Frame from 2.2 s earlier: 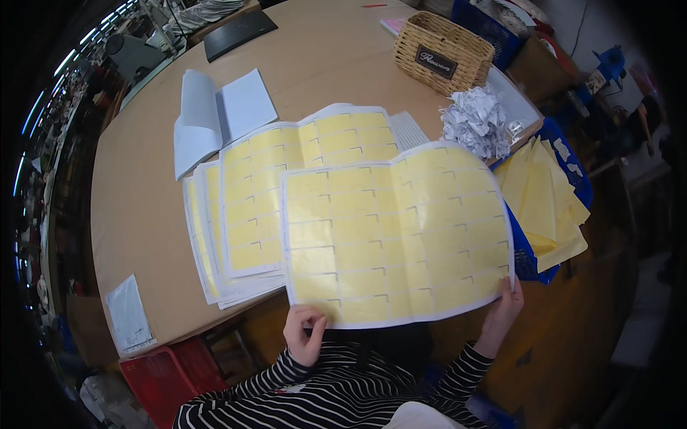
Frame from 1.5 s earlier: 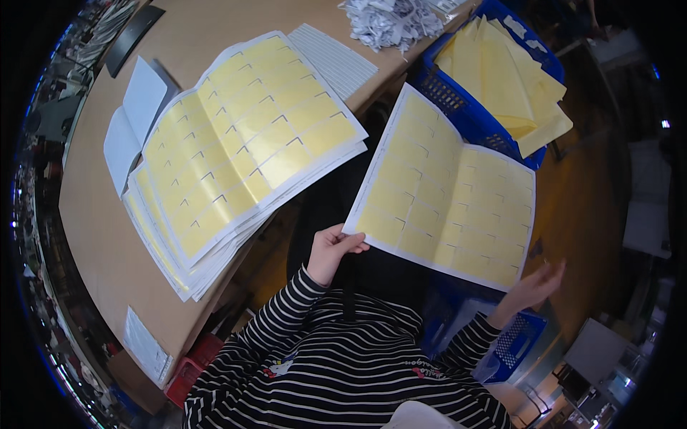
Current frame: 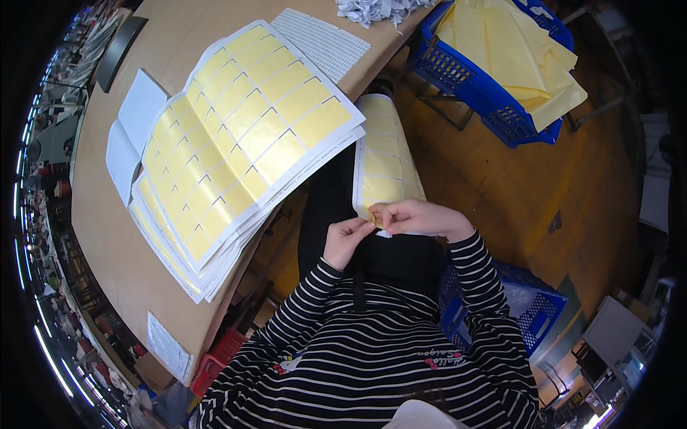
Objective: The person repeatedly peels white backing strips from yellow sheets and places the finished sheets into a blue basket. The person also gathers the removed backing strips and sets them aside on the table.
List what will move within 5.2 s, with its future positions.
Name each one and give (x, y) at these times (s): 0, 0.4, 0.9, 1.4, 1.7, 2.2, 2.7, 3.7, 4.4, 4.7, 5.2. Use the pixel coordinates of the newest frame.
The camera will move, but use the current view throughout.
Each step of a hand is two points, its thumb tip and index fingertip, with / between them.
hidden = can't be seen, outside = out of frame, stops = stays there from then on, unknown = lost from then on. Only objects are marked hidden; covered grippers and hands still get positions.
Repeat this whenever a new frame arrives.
yellow label sheet: (386, 161) (383, 161) (408, 173) (408, 185) (392, 175) (414, 161) (398, 176) (399, 208) (402, 214) (398, 199) (401, 176)
white backing strips: hidden hidden hidden (438, 178) (432, 194) (418, 231) (422, 238) (461, 178) (439, 240) (493, 185) (571, 215)
left hand: (369, 225)/(373, 223) (371, 219)/(372, 214) (389, 227)/(387, 225) (386, 224)/(392, 222) (370, 227)/(378, 225) (366, 207)/(374, 210) (339, 183)/(343, 191) (363, 268)/(363, 251) (386, 200)/(383, 157) (356, 194)/(362, 171) (337, 198)/(341, 187)
right hand: (387, 230)/(388, 232) (382, 213)/(394, 190) (396, 213)/(405, 209) (458, 178)/(445, 175) (449, 183)/(443, 182) (424, 238)/(431, 236) (444, 250)/(444, 247) (475, 181)/(472, 178) (450, 226)/(445, 224) (524, 188)/(519, 181) (583, 225)/(588, 214)

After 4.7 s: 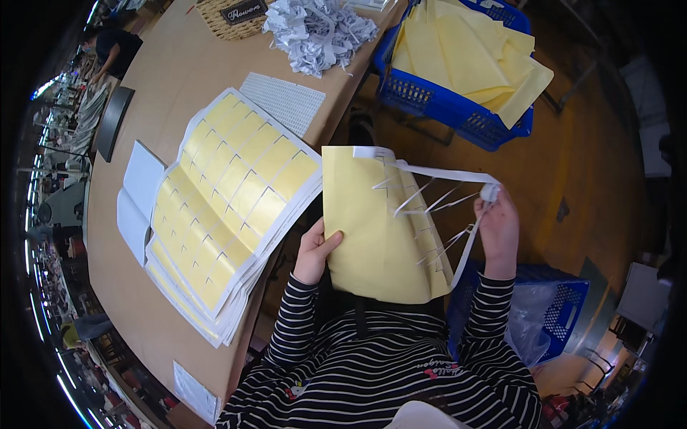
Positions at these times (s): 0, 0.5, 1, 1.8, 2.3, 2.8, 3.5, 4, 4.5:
yellow label sheet: (381, 231) (383, 208) (415, 259) (381, 214) (401, 234) (385, 208) (400, 260) (415, 258) (412, 253)
white backing strips: (472, 195) (560, 201) (355, 191) (367, 216) (496, 157) (494, 168) (375, 224) (493, 174) (417, 206)
left hand: (341, 233)/(343, 212) (327, 239)/(330, 228) (370, 272)/(369, 269) (372, 249)/(346, 192) (339, 267)/(344, 240) (334, 276)/(335, 258) (349, 241)/(334, 218) (373, 234)/(372, 214) (368, 242)/(368, 217)
right hand: (504, 190)/(498, 185) (575, 207)/(578, 194) (386, 203)/(353, 188) (380, 238)/(362, 228) (547, 146)/(538, 130) (516, 171)/(535, 113) (365, 211)/(345, 200) (512, 155)/(509, 136) (431, 210)/(438, 140)

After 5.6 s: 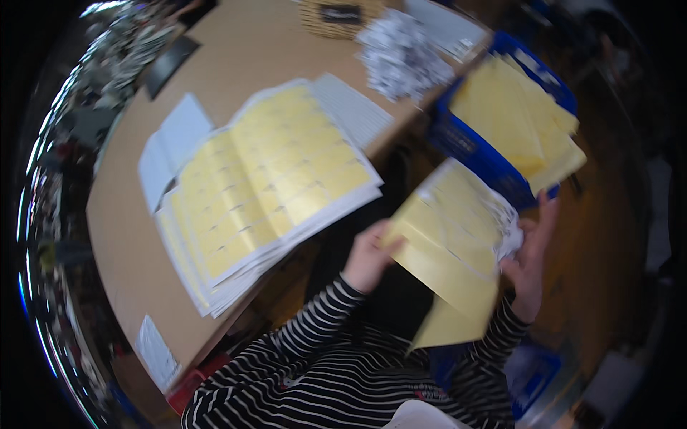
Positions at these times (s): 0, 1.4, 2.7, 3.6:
yellow label sheet: (456, 247) (397, 253) (388, 241) (396, 244)
white backing strips: (507, 231) (466, 214) (489, 212) (425, 65)
left hand: (398, 237)/(401, 227) (359, 280)/(369, 265) (323, 288)/(332, 270) (348, 290)/(354, 278)
right hand: (511, 259)/(538, 207) (501, 218)/(499, 204) (501, 257)/(509, 247) (419, 78)/(420, 75)

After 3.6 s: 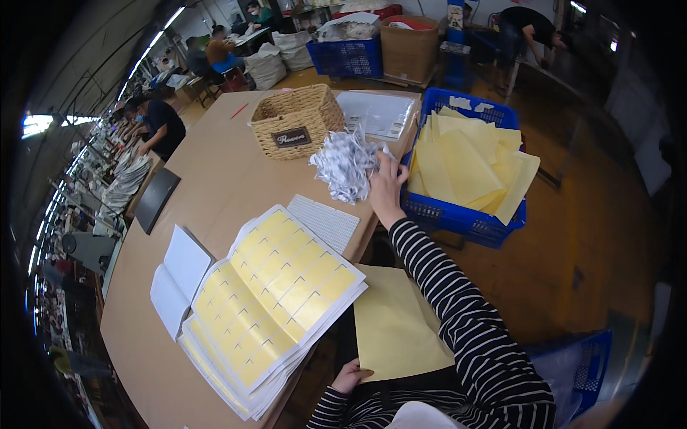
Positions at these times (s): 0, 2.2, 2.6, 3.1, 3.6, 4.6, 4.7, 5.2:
yellow label sheet: (395, 322) (461, 155) (432, 179) stops
yellow label sheet: (268, 298) (276, 299) (259, 311) (332, 243) (458, 219) (498, 311) (497, 310) (430, 309)
left hand: (372, 372)/(375, 361) (262, 376)/(238, 377) (213, 382)/(201, 377) (398, 343)/(374, 311) (476, 321)/(473, 283) (528, 354)/(540, 332) (525, 357)/(537, 335) (366, 328)/(368, 324)
right hand: (369, 175)/(370, 172) (475, 189)/(478, 189) (423, 258)/(415, 247) (398, 329)/(397, 306) (472, 277)/(476, 262) (501, 343)/(505, 333) (500, 348)/(503, 339) (380, 328)/(380, 314)

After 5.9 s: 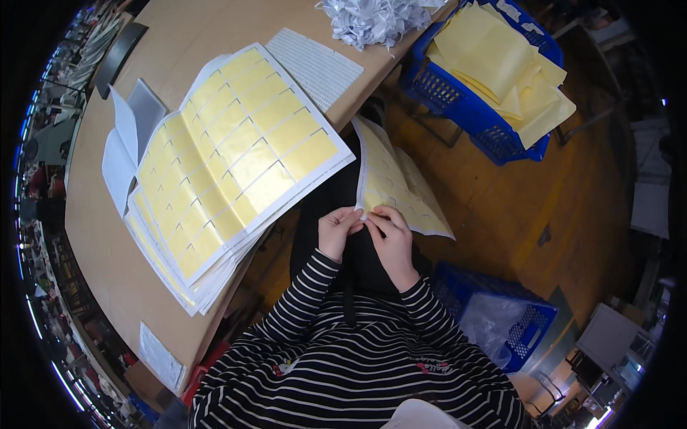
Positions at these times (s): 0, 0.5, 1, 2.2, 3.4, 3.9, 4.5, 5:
yellow label sheet: (397, 182) (383, 180) (378, 169) (376, 182) (421, 185) (400, 209) (416, 253) (404, 262)
white backing strips: hidden hidden (366, 219) (400, 185) (429, 223) (398, 252) (465, 233) (430, 231)
left hand: (358, 211)/(361, 210) (355, 208)/(358, 208) (360, 216)/(361, 211) (362, 232)/(360, 233) (351, 228)/(351, 208) (378, 240)/(372, 191) (390, 257)/(399, 223) (377, 278)/(388, 222)
right hand: (370, 223)/(372, 214) (368, 221)/(371, 216) (368, 218)/(372, 216) (391, 194)/(405, 179) (435, 201)/(423, 196) (397, 240)/(384, 238) (502, 218)/(504, 199) (431, 212)/(428, 203)

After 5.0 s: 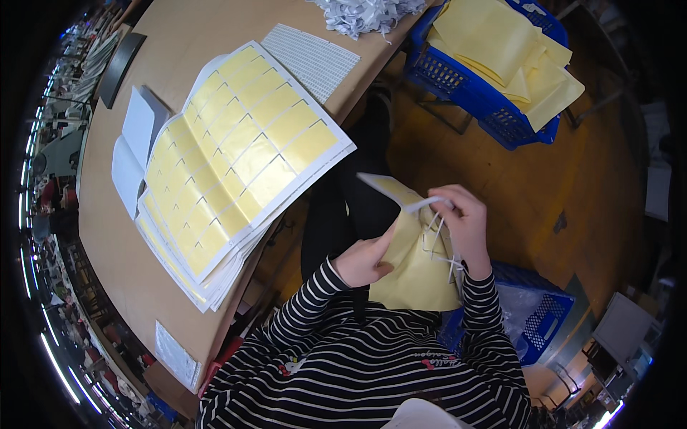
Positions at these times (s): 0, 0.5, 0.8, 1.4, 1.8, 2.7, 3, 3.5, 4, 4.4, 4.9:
yellow label sheet: (413, 252) (411, 229) (407, 231) (397, 214) (410, 202) (400, 222) (393, 241) (374, 230) (368, 237) (371, 251) (362, 237)
white backing strips: (438, 220) (430, 238) (447, 208) (506, 201) (495, 188) (502, 187) (410, 175) (491, 159) (531, 194) (569, 209) (417, 169)
left hand: (386, 270)/(396, 212) (402, 235)/(395, 187) (378, 220)/(379, 193) (348, 205)/(349, 185) (359, 198)/(363, 181) (339, 235)/(342, 220) (338, 247)/(340, 233) (307, 271)/(306, 257) (282, 247)/(281, 252) (281, 250)/(284, 254) (274, 253)/(274, 262)
right hand: (438, 199)/(435, 190) (428, 232)/(411, 230) (450, 201)/(444, 192) (552, 194)/(550, 185) (507, 204)/(508, 189) (541, 170)/(573, 170) (405, 178)/(398, 144) (524, 139)/(516, 136) (589, 175)/(582, 168) (644, 195)/(642, 189) (416, 151)/(405, 119)

